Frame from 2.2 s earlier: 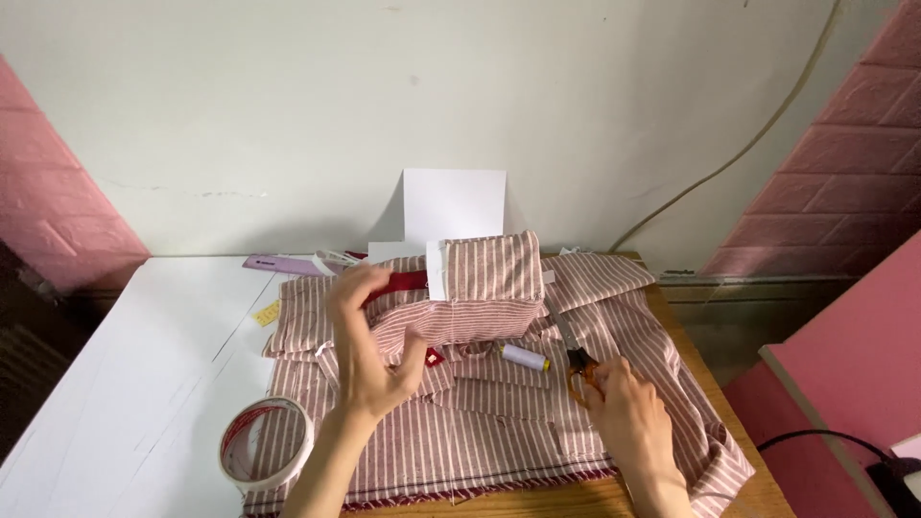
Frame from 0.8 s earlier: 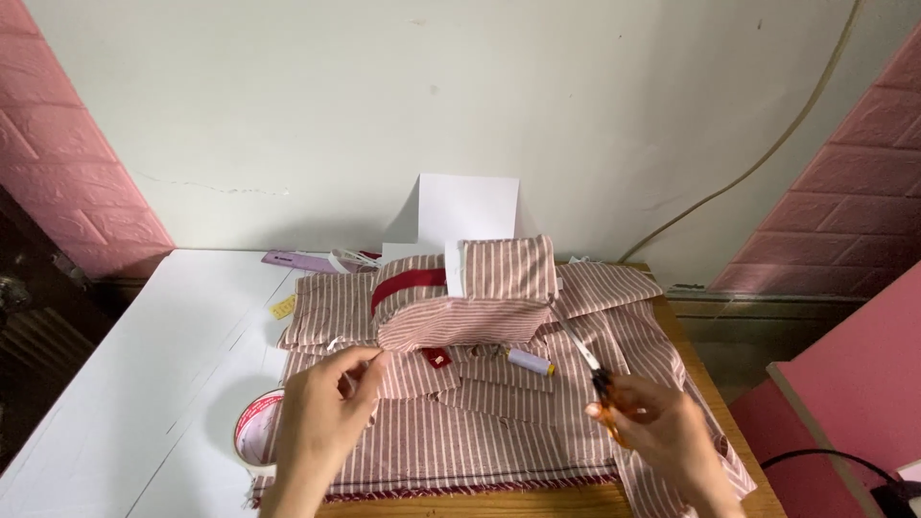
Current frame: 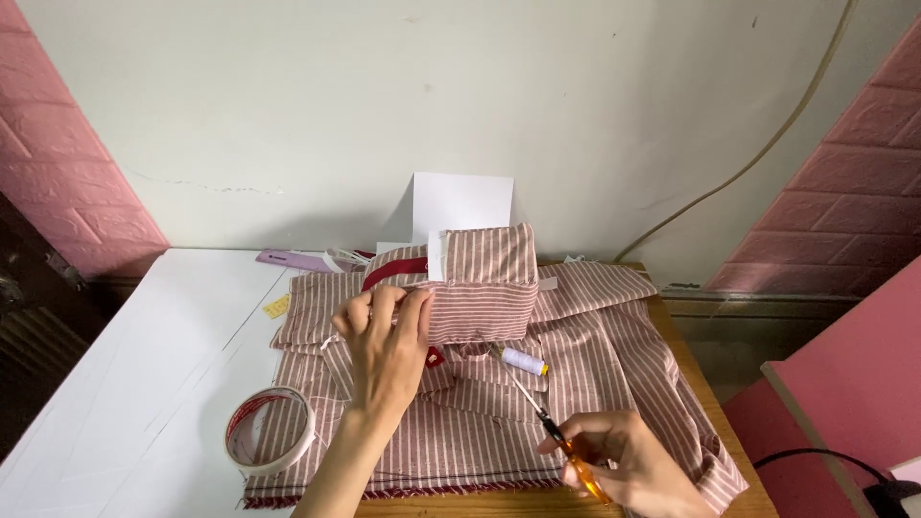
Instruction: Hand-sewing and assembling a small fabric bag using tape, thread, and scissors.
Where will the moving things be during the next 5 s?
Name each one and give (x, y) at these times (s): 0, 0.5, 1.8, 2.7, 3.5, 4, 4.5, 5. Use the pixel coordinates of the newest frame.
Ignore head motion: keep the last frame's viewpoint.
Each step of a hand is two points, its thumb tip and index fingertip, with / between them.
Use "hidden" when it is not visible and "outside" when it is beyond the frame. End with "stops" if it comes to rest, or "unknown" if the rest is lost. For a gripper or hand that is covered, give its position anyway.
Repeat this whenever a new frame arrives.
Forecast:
orange-handled scissors: (554, 430) (517, 409) (557, 370) (562, 388) (593, 367) (588, 370) stops
small striped fabric bag with red zipper: (452, 285) (452, 293) (452, 293) (452, 293) (452, 293) (452, 293) (452, 293) (461, 265)
left hand: (435, 300)/(420, 293) (416, 362)/(426, 353) (454, 320)/(449, 310) (439, 381)/(442, 381) (431, 281)/(425, 288) (428, 310)/(413, 305) (365, 328)/(343, 325) (405, 285)/(373, 267)
right hand: (556, 471)/(559, 469) (530, 437)/(521, 459) (578, 385)/(560, 418) (575, 413)/(567, 425) (600, 390)/(616, 393) (584, 395)/(602, 385) (551, 316)/(571, 255) (502, 332)/(552, 254)

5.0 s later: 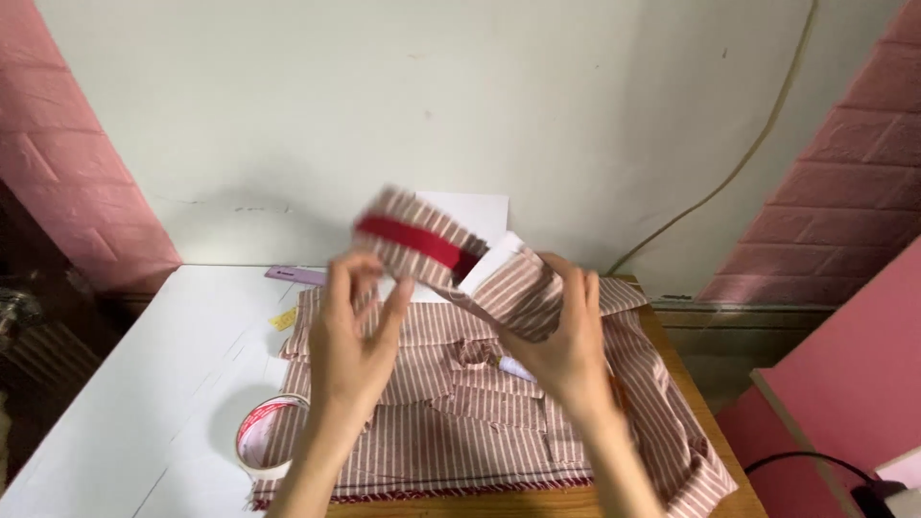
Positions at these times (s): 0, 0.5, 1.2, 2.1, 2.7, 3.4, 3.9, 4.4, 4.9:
small striped fabric bag with red zipper: (460, 269) (442, 281) (428, 286) (426, 280) (430, 280) (432, 278) (431, 277) (444, 281) (462, 285)
left hand: (410, 285)/(381, 271) (426, 276)/(410, 270) (442, 381)/(403, 278) (422, 352)/(383, 299) (437, 348)/(401, 315) (415, 335)/(418, 356) (406, 334)/(417, 343) (403, 334)/(412, 346) (415, 331)/(427, 345)
right hand: (498, 331)/(543, 258) (458, 350)/(458, 324) (447, 343)/(448, 322) (446, 339)/(444, 336) (448, 338)/(449, 337) (434, 329)/(433, 318) (419, 331)/(414, 323) (428, 332)/(428, 342) (440, 349)/(442, 340)

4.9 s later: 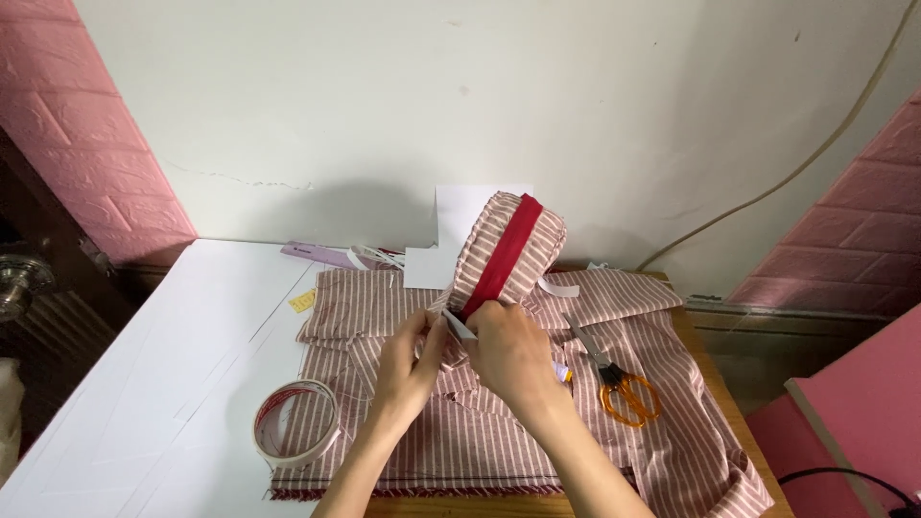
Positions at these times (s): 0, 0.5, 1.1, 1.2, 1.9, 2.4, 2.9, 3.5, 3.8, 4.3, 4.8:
small striped fabric bag with red zipper: (495, 278) (504, 276) (488, 271) (487, 272) (480, 271) (488, 264) (525, 262) (522, 268) (520, 267) (509, 264) (511, 265)
left hand: (445, 325)/(457, 339) (458, 373)/(451, 359) (458, 358)/(464, 353) (453, 360)/(465, 342) (433, 325)/(440, 296) (475, 297)/(454, 246) (508, 235)/(515, 202) (529, 283)/(514, 195) (530, 290)/(516, 201) (524, 296)/(447, 176) (516, 289)/(480, 191)
right hand: (469, 344)/(471, 334) (467, 336)/(469, 340) (458, 325)/(472, 341) (457, 326)/(472, 323) (464, 346)/(459, 330) (518, 311)/(500, 307) (507, 330)/(533, 303) (498, 326)/(511, 300) (490, 333)/(505, 310) (484, 335)/(497, 311) (483, 336)/(503, 333)

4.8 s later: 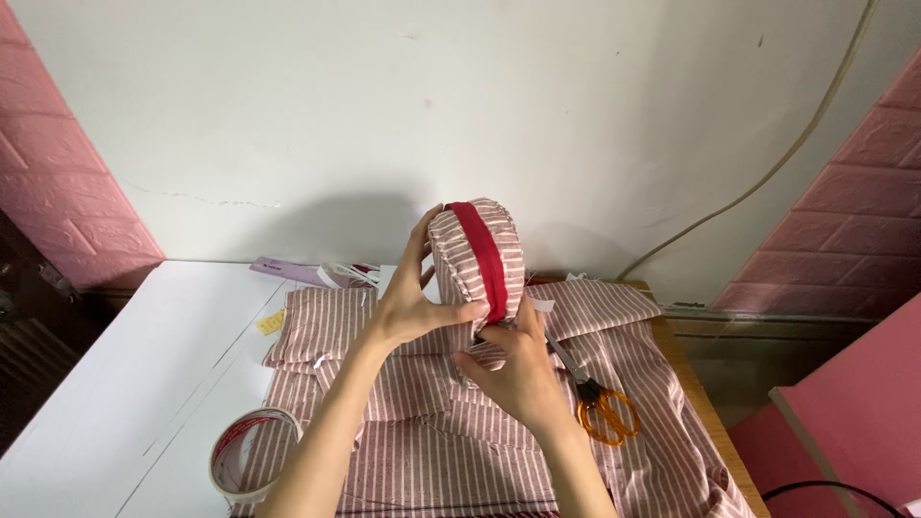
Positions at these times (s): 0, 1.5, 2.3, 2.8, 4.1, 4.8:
small striped fabric bag with red zipper: (478, 285) (418, 290) (439, 288) (440, 285) (459, 290) (440, 287)
left hand: (479, 311)/(444, 208) (413, 251)/(335, 193) (445, 273)/(357, 199) (447, 267)/(358, 200) (462, 319)/(389, 206) (436, 296)/(371, 201)
right hand: (453, 359)/(474, 355) (465, 346)/(475, 326) (478, 324)/(475, 338) (473, 329)/(461, 344) (484, 329)/(518, 320) (487, 325)/(491, 310)

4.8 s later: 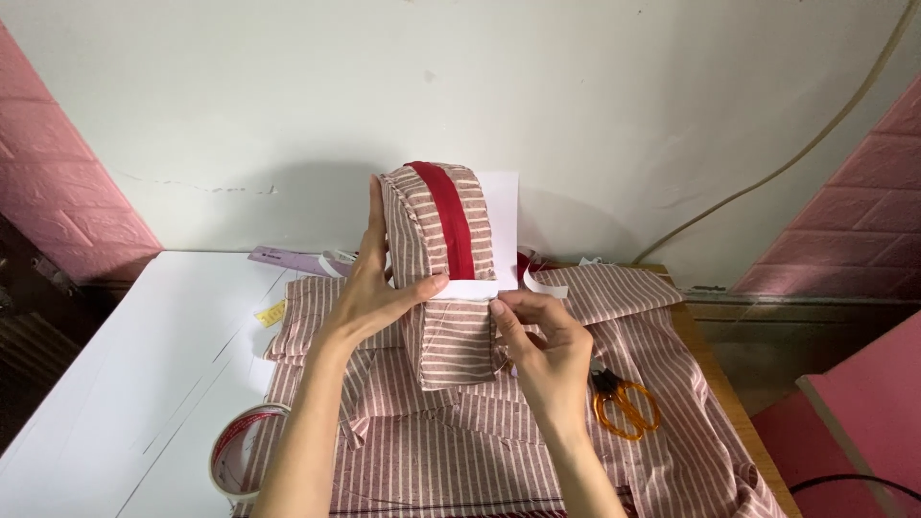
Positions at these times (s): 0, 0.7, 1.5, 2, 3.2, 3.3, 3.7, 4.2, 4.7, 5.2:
small striped fabric bag with red zipper: (445, 273) (442, 276) (447, 271) (450, 213) (421, 199) (423, 200) (449, 204) (425, 253) (422, 258) (400, 247)
left hand: (440, 284)/(368, 181) (440, 300)/(371, 182) (456, 315)/(375, 179) (481, 304)/(399, 192) (441, 249)/(374, 234) (467, 229)/(407, 249) (494, 305)/(373, 201) (403, 242)/(405, 178) (384, 285)/(362, 254) (366, 243)/(408, 244)
right hand: (497, 314)/(500, 297) (489, 316)/(491, 305) (491, 254)/(495, 241) (462, 277)/(488, 178) (440, 286)/(452, 231) (430, 288)/(445, 215) (510, 240)/(515, 173) (495, 295)/(473, 238) (430, 325)/(435, 317) (457, 300)/(466, 312)

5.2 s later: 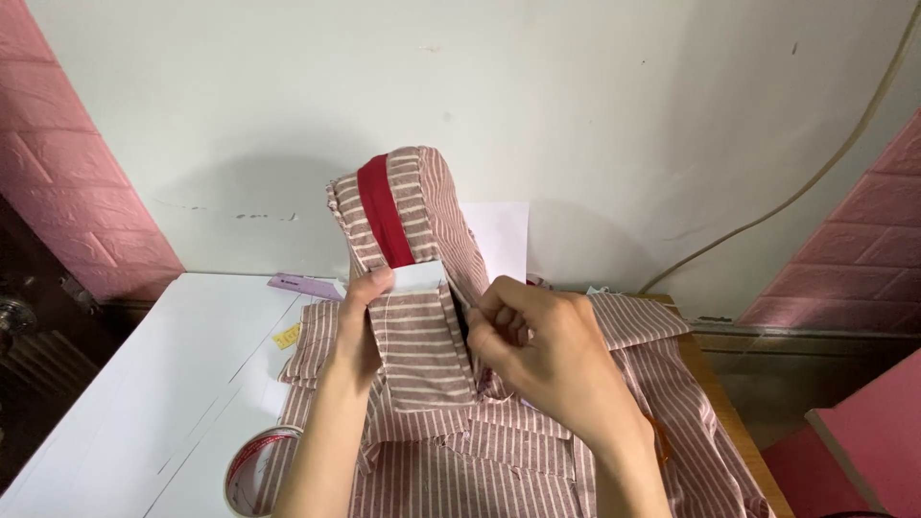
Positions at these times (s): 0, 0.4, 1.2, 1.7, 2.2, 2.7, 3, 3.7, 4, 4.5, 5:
small striped fabric bag with red zipper: (417, 279) (420, 271) (406, 266) (402, 267) (397, 253) (404, 257) (409, 257) (426, 236) (446, 236) (487, 235) (510, 234)
left hand: (384, 274)/(422, 274) (407, 265)/(336, 204) (419, 261)/(322, 176) (429, 266)/(318, 164) (413, 246)/(302, 190) (430, 236)/(301, 188) (412, 233)/(313, 190) (460, 272)/(324, 184) (414, 246)/(331, 221) (439, 243)/(409, 223) (453, 260)/(434, 248)
right hand: (472, 332)/(481, 344) (494, 311)/(494, 316) (489, 320)/(474, 317) (476, 345)/(479, 335) (492, 308)/(497, 303) (497, 324)/(477, 301) (497, 321)/(489, 290) (516, 280)/(517, 261) (523, 288)/(529, 273) (536, 309)/(537, 288) (557, 318)/(552, 278)

